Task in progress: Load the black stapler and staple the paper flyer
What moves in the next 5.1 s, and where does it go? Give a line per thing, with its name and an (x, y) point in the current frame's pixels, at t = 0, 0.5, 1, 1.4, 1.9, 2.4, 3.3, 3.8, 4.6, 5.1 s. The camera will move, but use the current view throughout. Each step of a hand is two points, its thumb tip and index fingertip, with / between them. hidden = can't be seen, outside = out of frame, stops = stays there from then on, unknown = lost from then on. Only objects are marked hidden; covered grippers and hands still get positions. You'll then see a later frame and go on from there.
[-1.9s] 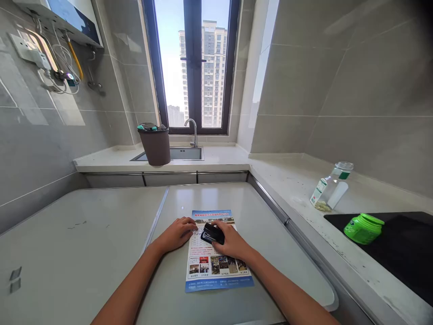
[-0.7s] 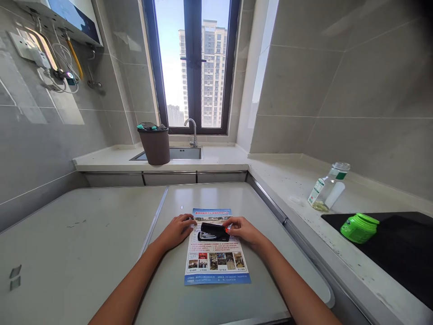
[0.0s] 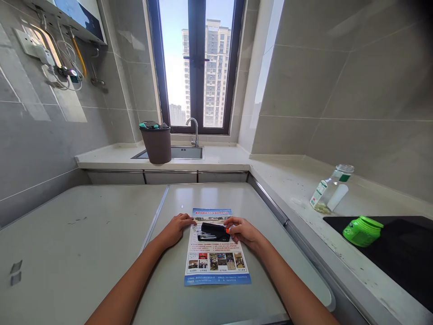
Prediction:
black stapler: (215, 232) (215, 232) (218, 223) (210, 228) (219, 223) (217, 237) stops
small strip of staples: hidden hidden hidden hidden hidden hidden (197, 219) (216, 211) (238, 203) (238, 203)
left hand: (182, 227)/(198, 225) (183, 226)/(198, 224) (193, 220)/(194, 213) (194, 224)/(200, 221) (188, 217)/(190, 213) (192, 216)/(194, 214) (190, 214)/(189, 215) (179, 210)/(181, 208) (191, 217)/(193, 222) (196, 224)/(197, 223)
right hand: (230, 233)/(225, 225) (214, 239)/(213, 226) (222, 228)/(216, 219) (216, 235)/(205, 233) (225, 228)/(218, 219) (215, 244)/(216, 237) (204, 217)/(202, 219) (238, 204)/(238, 203) (237, 215)/(234, 218) (237, 215)/(235, 217)

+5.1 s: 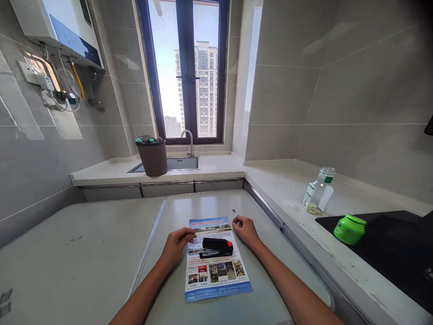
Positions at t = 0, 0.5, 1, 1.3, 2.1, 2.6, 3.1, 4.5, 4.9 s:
black stapler: (217, 247) (217, 247) (217, 247) (217, 247) (216, 246) (209, 247) (226, 221) (230, 226) (228, 231)
printed paper flyer: (214, 256) (214, 256) (214, 256) (214, 256) (214, 256) (214, 256) (215, 257) (201, 273) (202, 276)
left hand: (194, 235)/(195, 234) (197, 249)/(200, 245) (199, 250)/(200, 248) (199, 250)/(200, 249) (191, 256)/(194, 254) (195, 246)/(195, 248) (197, 241)/(199, 236) (191, 237)/(194, 231) (194, 239)/(196, 233)
right hand: (234, 223)/(232, 225) (233, 223)/(231, 225) (231, 224)/(230, 227) (231, 225)/(230, 227) (216, 248)/(213, 236) (209, 253)/(209, 244) (226, 223)/(225, 217) (230, 229)/(226, 221) (227, 235)/(220, 225)

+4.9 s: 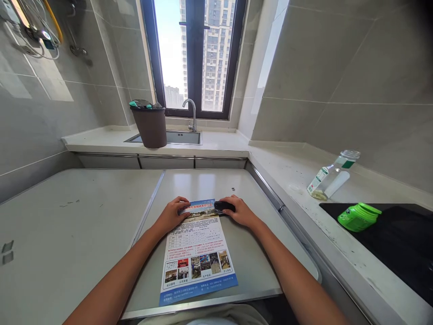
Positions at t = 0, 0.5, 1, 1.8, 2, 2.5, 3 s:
right hand: (224, 211)/(218, 201) (222, 209)/(212, 201) (222, 209)/(213, 201) (221, 210)/(211, 201) (222, 210)/(211, 202) (223, 212)/(211, 206) (231, 210)/(222, 200)

